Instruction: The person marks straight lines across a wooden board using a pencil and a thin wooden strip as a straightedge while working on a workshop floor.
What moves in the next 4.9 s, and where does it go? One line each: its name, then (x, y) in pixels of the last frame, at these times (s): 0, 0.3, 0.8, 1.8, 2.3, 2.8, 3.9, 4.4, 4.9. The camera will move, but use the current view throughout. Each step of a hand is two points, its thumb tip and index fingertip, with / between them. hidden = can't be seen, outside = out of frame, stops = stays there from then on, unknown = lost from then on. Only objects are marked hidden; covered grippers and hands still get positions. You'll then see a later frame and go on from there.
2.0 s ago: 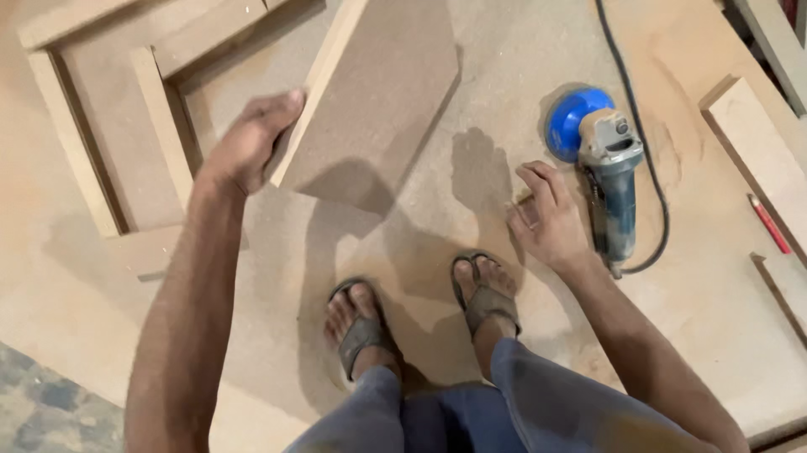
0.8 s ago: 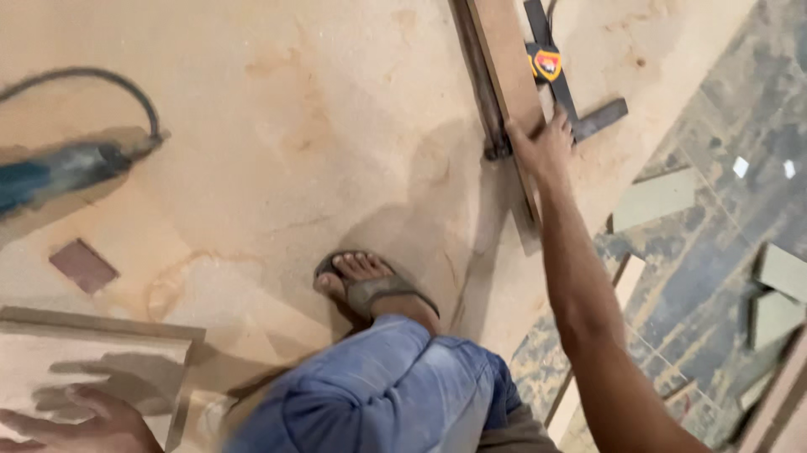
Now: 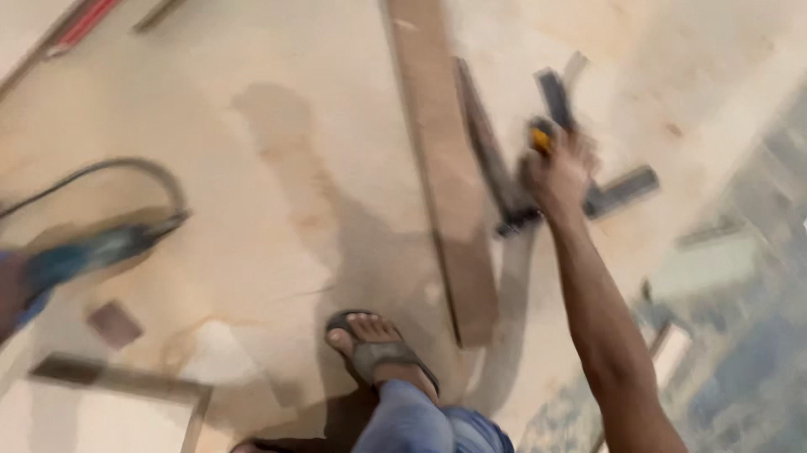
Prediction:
tapered MDF board: (101, 422) (101, 422) (101, 422) (187, 266) (88, 268) (178, 206) (188, 242) stops
thin wooden strip: (161, 10) (161, 10) (161, 10) (110, 207) outside outside (30, 272) (38, 272) (53, 268)
red pencil: (83, 25) outside outside (47, 262) outside (24, 222) outside outside outside
left hand: (89, 258)/(65, 214) (254, 73)/(247, 43) (332, 112)/(317, 82) (186, 258)/(171, 234) (105, 248)/(108, 225) (83, 277)/(85, 274) (134, 261)/(132, 254) (132, 266)/(131, 263) (134, 265)/(137, 262)
right hand: (530, 156)/(553, 128) (384, 32)/outside outside (233, 155)/(238, 150) (61, 233)/(74, 231) (152, 167)/(104, 114) (133, 166)/(126, 165) (139, 162)/(133, 160) (145, 157)/(143, 154)

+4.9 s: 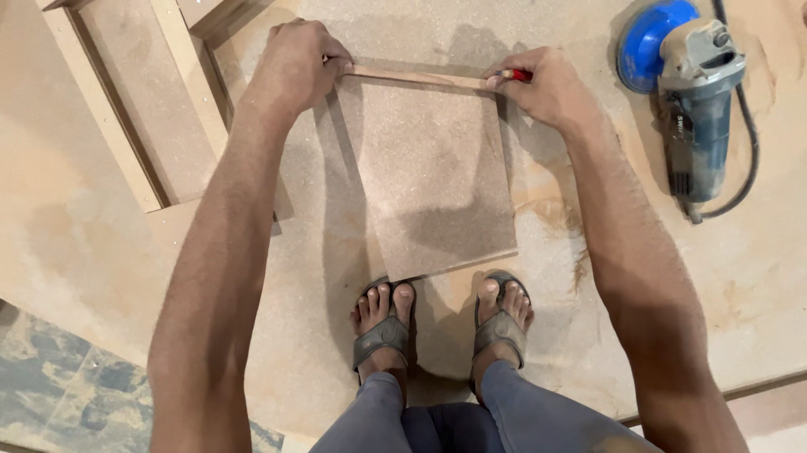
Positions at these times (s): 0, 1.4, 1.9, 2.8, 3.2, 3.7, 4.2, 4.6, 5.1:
tapered MDF board: (431, 174) (471, 140) (447, 128) (433, 143) (451, 66) (442, 34) stops
thin wooden strip: (410, 77) (513, 57) (539, 106) (537, 141) (497, 172) (492, 134) (463, 121) (461, 103) (460, 103)
red pencil: (518, 76) (553, 76) (556, 133) (596, 81) (576, 145) (590, 177) (577, 146) (575, 135) (573, 136)
left hand: (347, 66)/(348, 64) (453, 145)/(431, 90) (451, 88)/(433, 53) (391, 180)/(376, 147) (385, 40)/outside (412, 162)/(407, 134) (416, 126)/(415, 112) (406, 112)/(407, 88) (406, 110)/(406, 94)
right hand: (494, 86)/(492, 76) (531, 67)/(532, 59) (540, 125)/(550, 136) (562, 76)/(563, 92) (559, 121)/(553, 133) (586, 129)/(584, 133) (526, 124)/(530, 112) (535, 132)/(520, 108) (527, 127)/(521, 110)

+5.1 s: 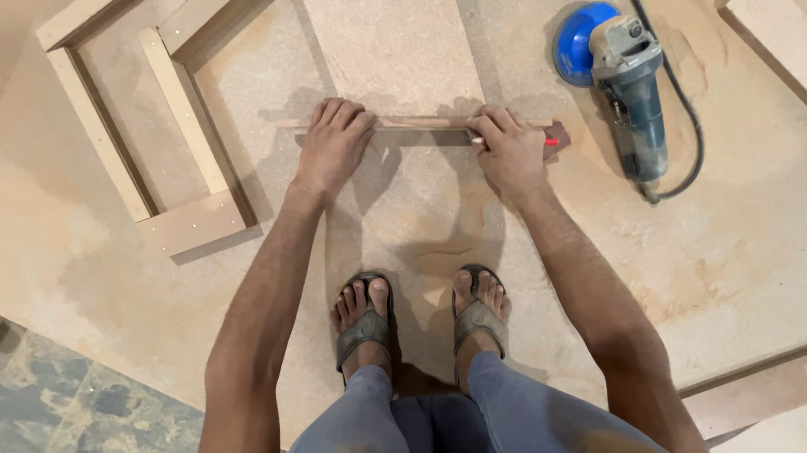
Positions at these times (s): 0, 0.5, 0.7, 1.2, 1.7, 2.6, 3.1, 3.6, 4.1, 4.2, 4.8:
thin wooden strip: (419, 122) (417, 121) (414, 122) (413, 126) (412, 128) (392, 129) (386, 135) (402, 136) stops
red pencil: (520, 142) (519, 138) (518, 139) (517, 144) (524, 142) (438, 97) (368, 118) (512, 92) (506, 113) (536, 103) (413, 126)
left hand: (372, 131)/(371, 118) (371, 131)/(370, 116) (371, 131)/(368, 116) (407, 161)/(426, 129) (426, 167)/(440, 125) (430, 167)/(438, 128) (434, 173)/(439, 138) (430, 172)/(440, 132) (431, 173)/(440, 136) (431, 174)/(440, 137) (432, 177)/(440, 143)
right hand: (481, 139)/(472, 124) (483, 139)/(472, 125) (482, 139)/(472, 124) (478, 145)/(469, 129) (492, 142)/(487, 114) (427, 113)/(420, 110) (378, 111)/(369, 113) (501, 127)/(496, 119) (490, 129)/(483, 125) (516, 134)/(499, 129) (427, 126)/(421, 124)

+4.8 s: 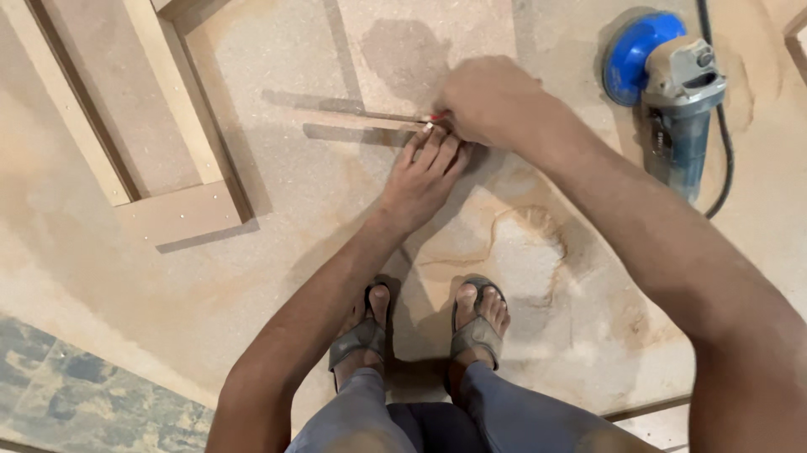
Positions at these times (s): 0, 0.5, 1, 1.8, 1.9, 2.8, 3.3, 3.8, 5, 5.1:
tapered MDF board: (431, 48) (431, 48) (431, 48) (431, 48) (431, 48) (431, 48) (437, 72) (475, 109) (447, 83) (447, 83)
thin wooden strip: (422, 126) (416, 126) (426, 130) (413, 126) (421, 128) (500, 75) (552, 69) (427, 108) (438, 157) (437, 156)
red pencil: (441, 116) (411, 114) (552, 125) (461, 97) (500, 106) (591, 127) (556, 131) (445, 220) (580, 157) (582, 159)
left hand: (452, 172)/(467, 138) (453, 174)/(466, 140) (448, 173)/(469, 135) (451, 176)/(464, 144) (451, 174)/(465, 142) (399, 162)/(384, 124) (373, 128)/(351, 96) (397, 47)/(400, 19) (334, 163)/(331, 147) (335, 165)/(332, 147)
right hand: (458, 119)/(450, 115) (435, 118)/(432, 115) (563, 139)/(551, 129) (432, 120)/(432, 118) (461, 125)/(464, 121) (574, 132)/(583, 122) (535, 125)/(542, 132) (430, 213)/(423, 211) (527, 167)/(531, 150) (525, 168)/(536, 147)

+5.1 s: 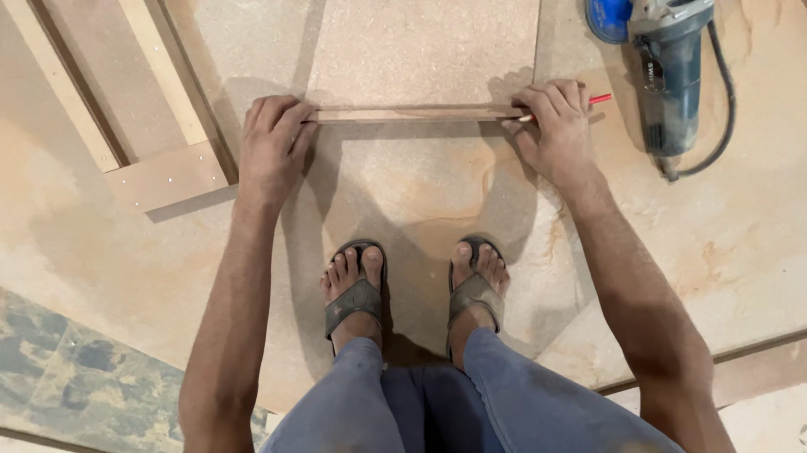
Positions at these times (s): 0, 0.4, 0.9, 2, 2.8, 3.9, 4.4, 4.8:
thin wooden strip: (416, 115) (413, 115) (413, 117) (417, 120) (395, 119) (406, 120) (374, 123) (382, 127)
red pencil: (565, 108) (568, 111) (565, 116) (542, 105) (372, 99) (406, 100) (341, 107) (363, 112)
left hand: (314, 129)/(310, 110) (309, 129)/(304, 114) (311, 130)/(304, 115) (395, 162)/(391, 121) (380, 172)/(392, 121) (382, 169)/(385, 121) (385, 177)/(390, 138) (385, 174)/(388, 136)
right hand: (508, 124)/(517, 99) (511, 124)/(520, 111) (511, 126)/(518, 113) (537, 131)/(517, 91) (397, 101)/(400, 95) (429, 93)/(438, 99) (363, 103)/(371, 101) (385, 111)/(392, 109)

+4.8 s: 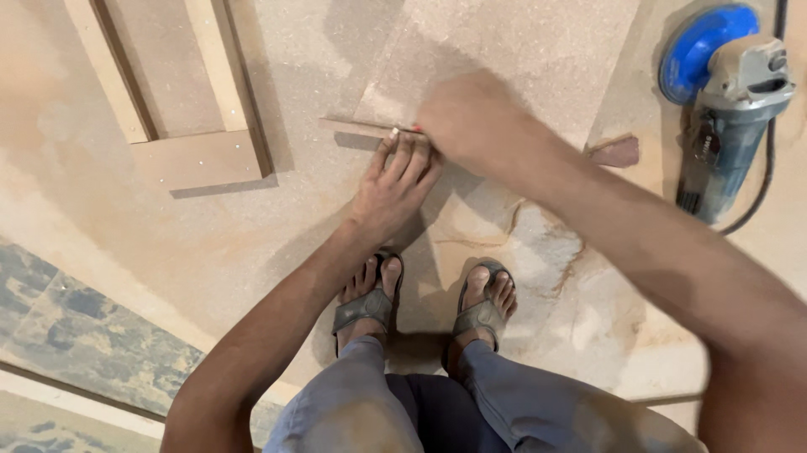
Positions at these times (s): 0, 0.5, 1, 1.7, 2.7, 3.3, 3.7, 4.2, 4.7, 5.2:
thin wooden strip: (429, 137) (466, 144) (473, 150) (472, 149) (464, 148) (463, 154) (461, 152) (459, 152) (460, 149) (464, 146)
red pencil: (421, 128) (565, 127) (586, 186) (583, 186) (580, 184) (543, 151) (472, 140) (624, 166) (476, 144) hidden
left hand: (421, 184)/(433, 149) (413, 176)/(438, 139) (417, 171)/(441, 144) (421, 168)/(441, 144) (500, 197)/(534, 155) (504, 201)/(527, 163) (499, 209)/(521, 175) (496, 198)/(521, 161) (502, 205)/(521, 175) (504, 194)/(526, 160)
right hand: (445, 133)/(451, 132) (569, 143)/(578, 133) (568, 182)/(571, 168) (570, 188)/(567, 168) (562, 186)/(563, 166) (570, 172)/(557, 145) (504, 142)/(501, 141) (646, 168)/(634, 159) (506, 152)/(506, 146) (652, 174)/(657, 161)

